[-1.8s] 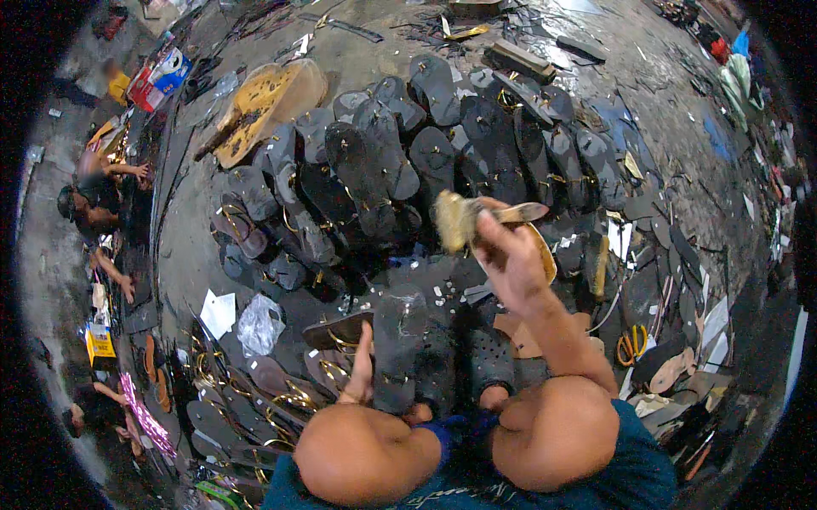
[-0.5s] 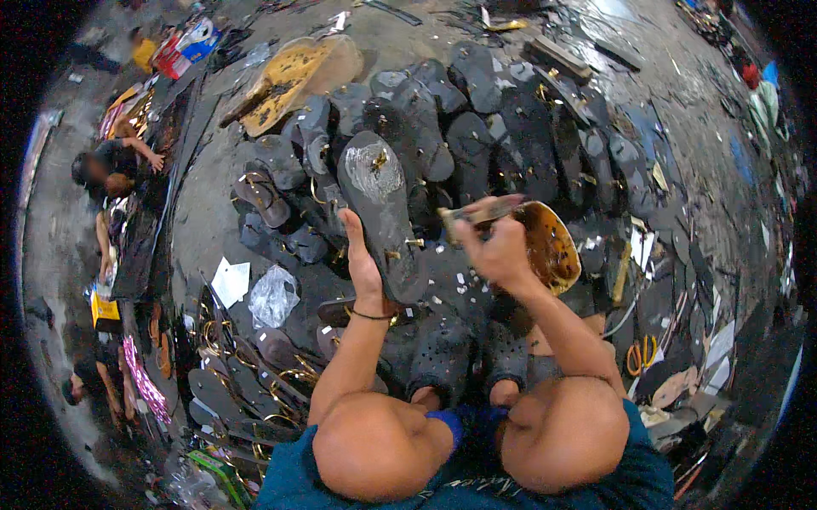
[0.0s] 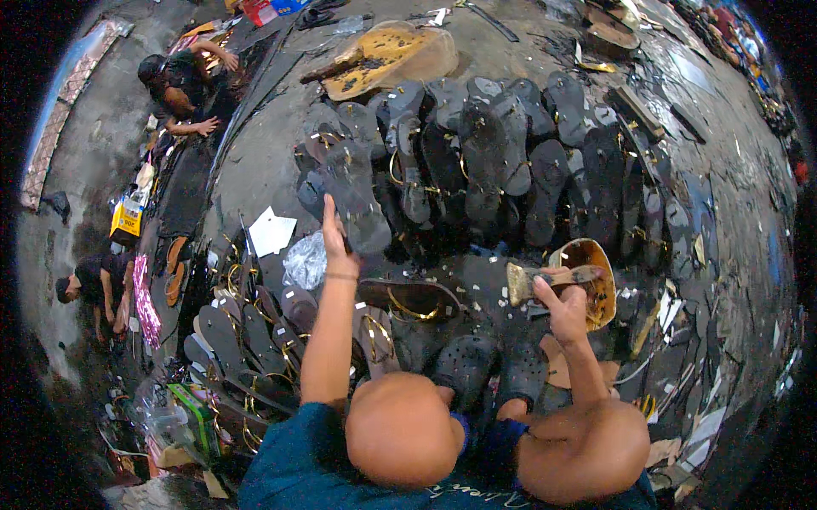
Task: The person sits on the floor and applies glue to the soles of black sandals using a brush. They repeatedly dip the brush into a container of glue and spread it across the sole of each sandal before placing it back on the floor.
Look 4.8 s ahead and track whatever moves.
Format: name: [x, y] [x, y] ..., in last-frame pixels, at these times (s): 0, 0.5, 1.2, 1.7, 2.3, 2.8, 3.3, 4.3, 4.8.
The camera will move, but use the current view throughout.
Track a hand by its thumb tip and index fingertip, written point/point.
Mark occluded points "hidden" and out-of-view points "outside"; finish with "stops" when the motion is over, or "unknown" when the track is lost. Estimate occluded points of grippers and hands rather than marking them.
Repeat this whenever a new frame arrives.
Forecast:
wooden-handled glue brush: [551, 279] [594, 273] [594, 276] [536, 248] [587, 246] [535, 242] [526, 257] [604, 180] [651, 173]
black sandal with gold straps: [407, 300] [425, 300] [472, 327] [499, 298] [476, 333] [481, 215] [461, 211] [592, 132] [617, 130]
black sandal with gold straps: [375, 342] [375, 342] [375, 342] [375, 342] [375, 342] [375, 342] [375, 342] [375, 342] [392, 336]
left hand: [329, 202]/[351, 197] [407, 320]/[404, 307] [473, 296]/[486, 289] [465, 241]/[485, 244] [462, 290]/[495, 306] [449, 203]/[510, 214] [431, 198]/[478, 204] [376, 353]/[350, 327] [422, 408]/[416, 376]
right hand: [536, 282]/[539, 273] [591, 273]/[601, 270] [579, 281]/[580, 270] [522, 248]/[532, 240] [583, 241]/[572, 240] [522, 246]/[529, 240] [514, 256]/[521, 249] [598, 163]/[594, 164] [650, 162]/[644, 174]

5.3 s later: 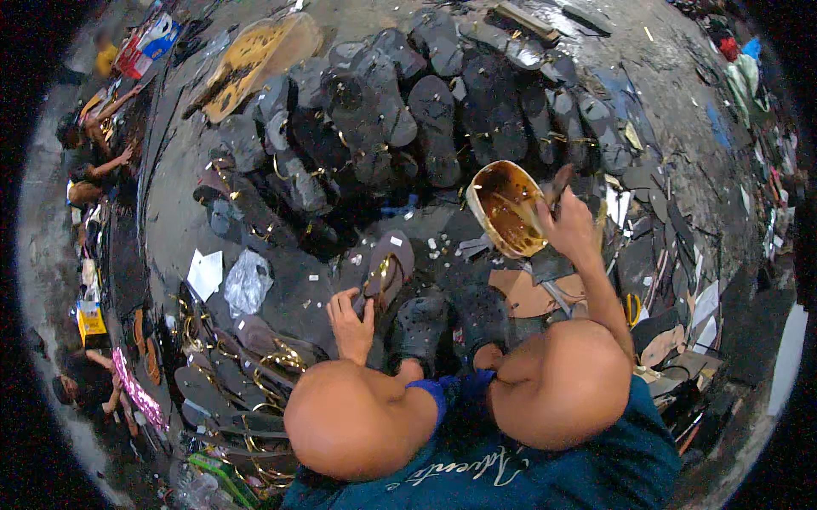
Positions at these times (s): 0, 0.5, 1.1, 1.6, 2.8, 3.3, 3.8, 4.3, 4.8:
wooden-handled glue brush: [546, 204] [553, 232] [444, 184] [451, 178] [422, 209] [457, 207] [626, 164] [591, 137] [548, 192]
black sandal with gold straps: [386, 274] [382, 257] [404, 250] [414, 244] [360, 172] [342, 177] [620, 112] [602, 107] [602, 107]
black sandal with gold straps: [272, 347] [272, 347] [272, 347] [272, 347] [272, 347] [272, 347] [272, 347] [273, 346] [286, 321]
left hand: [386, 315]/[368, 293] [397, 286]/[385, 264] [374, 217]/[401, 204] [363, 213]/[392, 196] [316, 169]/[369, 162] [295, 185]/[342, 164] [311, 336]/[294, 317] [309, 353]/[290, 340] [284, 356]/[270, 338]
right hand: [539, 209]/[553, 201] [547, 231]/[541, 228] [427, 202]/[431, 187] [431, 187]/[438, 174] [409, 208]/[414, 194] [425, 219]/[430, 218] [622, 147]/[618, 151] [587, 127]/[578, 139] [533, 203]/[544, 192]

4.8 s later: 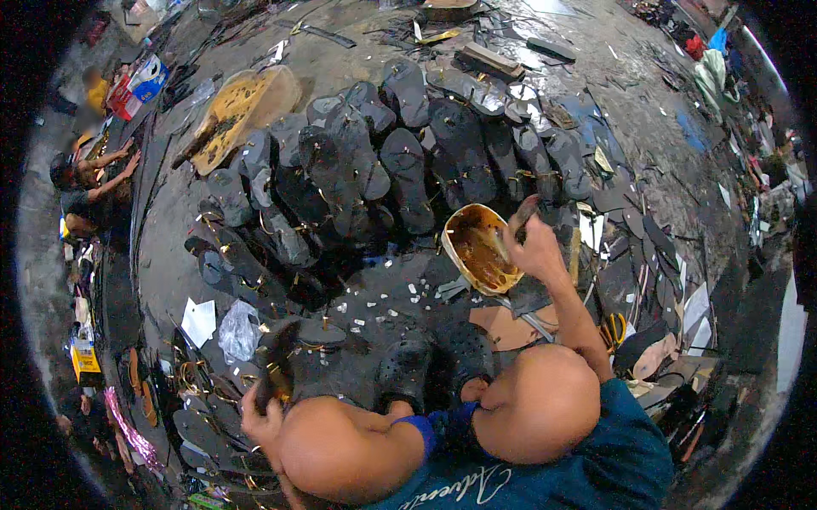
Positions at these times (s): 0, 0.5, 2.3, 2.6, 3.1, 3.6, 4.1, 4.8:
wooden-handled glue brush: [514, 228] [526, 277] [515, 266] [506, 251] [493, 245] [492, 242] [413, 222] [417, 244]
black sandal with gold straps: [276, 367] [382, 316] [386, 302] [388, 295] [376, 331] [376, 326] [373, 304] [374, 343]
left hand: [276, 401]/[262, 384] [352, 309]/[351, 294] [382, 311]/[384, 301] [387, 281]/[364, 276] [398, 344]/[388, 321] [407, 341]/[392, 310] [339, 265]/[366, 251] [357, 293]/[389, 296]
right hand: [500, 241]/[511, 229] [525, 277]/[533, 269] [513, 264]/[509, 262] [509, 247]/[501, 243] [506, 238]/[492, 232] [492, 238]/[484, 229] [394, 242]/[395, 232] [412, 243]/[404, 237]

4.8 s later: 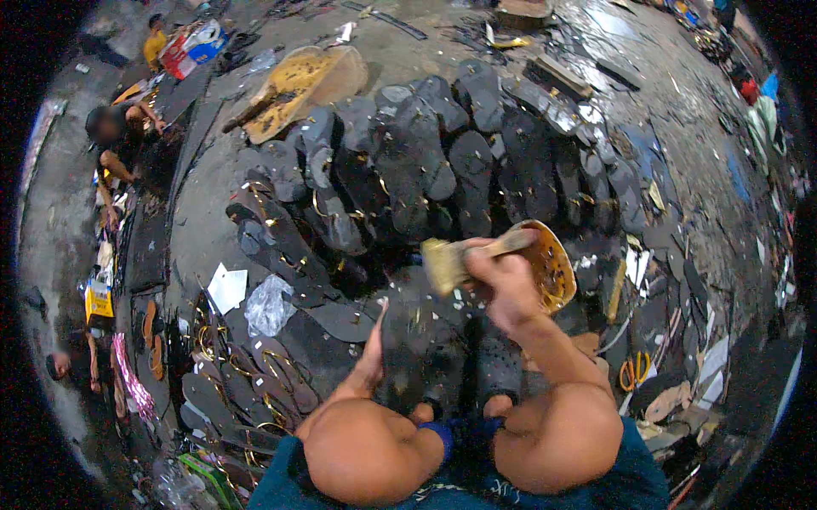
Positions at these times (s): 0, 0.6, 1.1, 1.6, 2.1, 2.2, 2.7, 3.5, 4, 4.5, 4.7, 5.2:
wooden-handled glue brush: [476, 255] [480, 221] [461, 237] [501, 227] [477, 238] [451, 267] [486, 252] [564, 252] [547, 308] [463, 242] [448, 265] [457, 262]
black sandal with gold straps: [414, 347] [380, 232] [382, 235] [358, 226] [381, 225] [383, 226] [342, 223] [278, 174] stops
black sandal with gold straps: [334, 316] [334, 316] [334, 316] [334, 316] [334, 316] [334, 316] [334, 316] [338, 357] [394, 317] [412, 316] [426, 315] [424, 346]
left hand: [403, 293]/[434, 301] [345, 227]/[390, 217] [335, 228]/[381, 220] [328, 227]/[364, 209] [331, 226]/[386, 220] [337, 227]/[388, 219] [309, 223]/[343, 205] [351, 368]/[333, 347] [410, 311]/[391, 292] [380, 271]/[404, 260] [387, 265]/[415, 262] [391, 289]/[412, 287]
right hand: [473, 254]/[464, 246] [457, 229]/[464, 223] [442, 245]/[448, 237] [481, 230]/[487, 224] [448, 247]/[453, 237] [426, 279]/[433, 263] [460, 260]/[462, 246] [553, 249]/[564, 249] [539, 322]/[541, 313] [428, 262]/[433, 246] [428, 276]/[434, 261] [457, 255]/[446, 251]

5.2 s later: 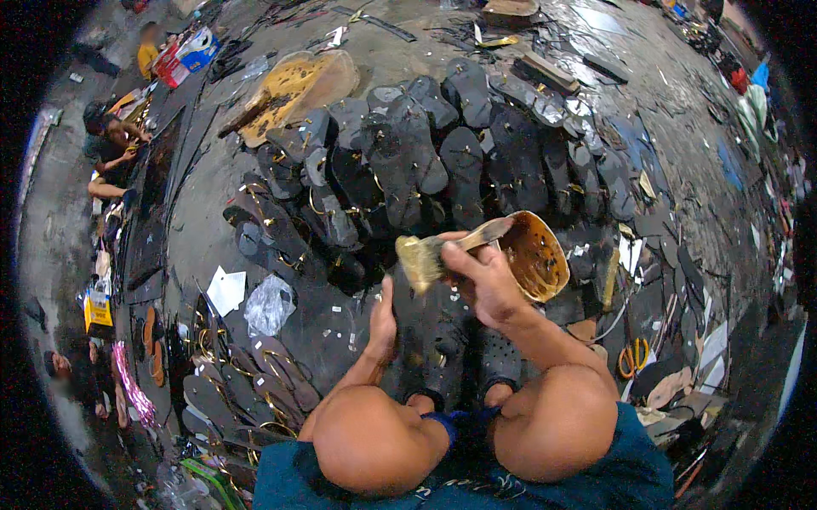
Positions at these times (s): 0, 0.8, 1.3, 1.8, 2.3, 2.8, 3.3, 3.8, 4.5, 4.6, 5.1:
wooden-handled glue brush: [453, 249] [410, 278] [481, 218] [462, 227] [528, 250] [534, 231] [575, 282] [536, 239] [484, 217] [469, 263] [539, 215]
black sandal with gold straps: [424, 329] [396, 215] [356, 219] [393, 222] [293, 196] [322, 155] stops
black sandal with gold straps: [285, 374] [285, 374] [285, 374] [285, 374] [285, 374] [278, 378] [438, 299] [449, 282] [450, 276] [435, 270] [405, 324]
left hand: [390, 279]/[411, 278] [368, 227]/[411, 222] [329, 220]/[370, 211] [370, 223]/[403, 215] [299, 201]/[293, 195] [279, 375]/[271, 375] [418, 325]/[405, 298] [427, 244]/[452, 242] [399, 241]/[430, 235] [396, 238]/[425, 232] [393, 277]/[414, 279]
right hand: [453, 241]/[443, 238] [397, 303]/[396, 281] [459, 222]/[462, 215] [445, 236]/[445, 228] [515, 248]/[513, 242] [525, 234]/[534, 230] [562, 292]/[575, 287] [514, 249]/[520, 230] [463, 223]/[468, 211] [452, 269]/[453, 257] [528, 209]/[519, 202]

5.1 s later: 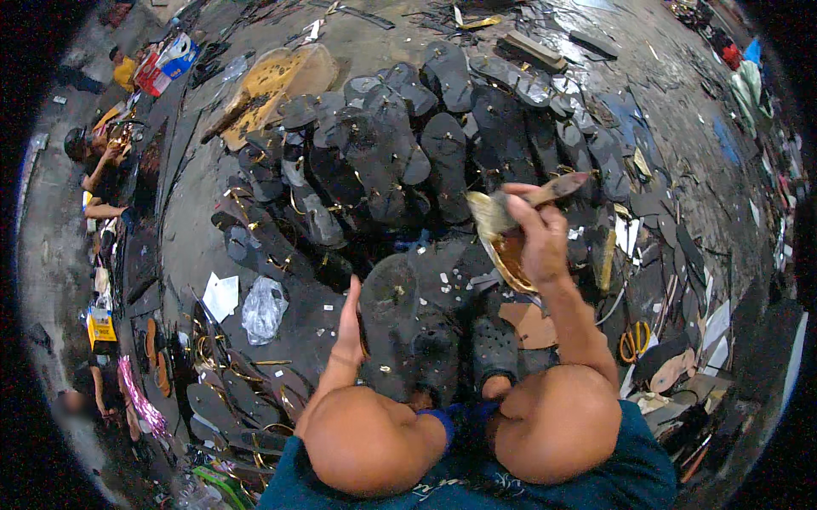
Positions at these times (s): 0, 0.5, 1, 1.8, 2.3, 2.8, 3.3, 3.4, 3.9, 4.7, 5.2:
wooden-handled glue brush: [526, 201] [447, 253] [455, 261] [451, 261] [470, 197] [453, 215] [450, 254] [481, 195] [538, 171] [551, 227] [473, 208]
black sandal with gold straps: [389, 325] [386, 241] [390, 198] [356, 217] [350, 201] [356, 209] [367, 191] [414, 135] [442, 73] stops
black sandal with gold straps: [292, 395] [292, 395] [292, 395] [292, 395] [292, 395] [292, 395] [292, 395] [292, 395] [312, 378] [376, 312] [397, 281]
left hand: [377, 274]/[401, 274] [360, 233]/[385, 225] [357, 227]/[373, 207] [321, 220]/[377, 200] [314, 205]/[369, 189] [312, 209]/[370, 191] [349, 234]/[370, 213] [357, 293]/[326, 268] [337, 375]/[315, 363] [408, 331]/[400, 297] [368, 225]/[408, 214]
right hand: [513, 197]/[504, 189] [429, 278]/[432, 262] [432, 273]/[426, 268] [431, 267]/[432, 264] [440, 199]/[447, 193] [430, 225]/[435, 216] [427, 262]/[430, 255] [458, 195]/[459, 195] [524, 170]/[530, 168] [558, 219]/[543, 221] [442, 223]/[448, 201]

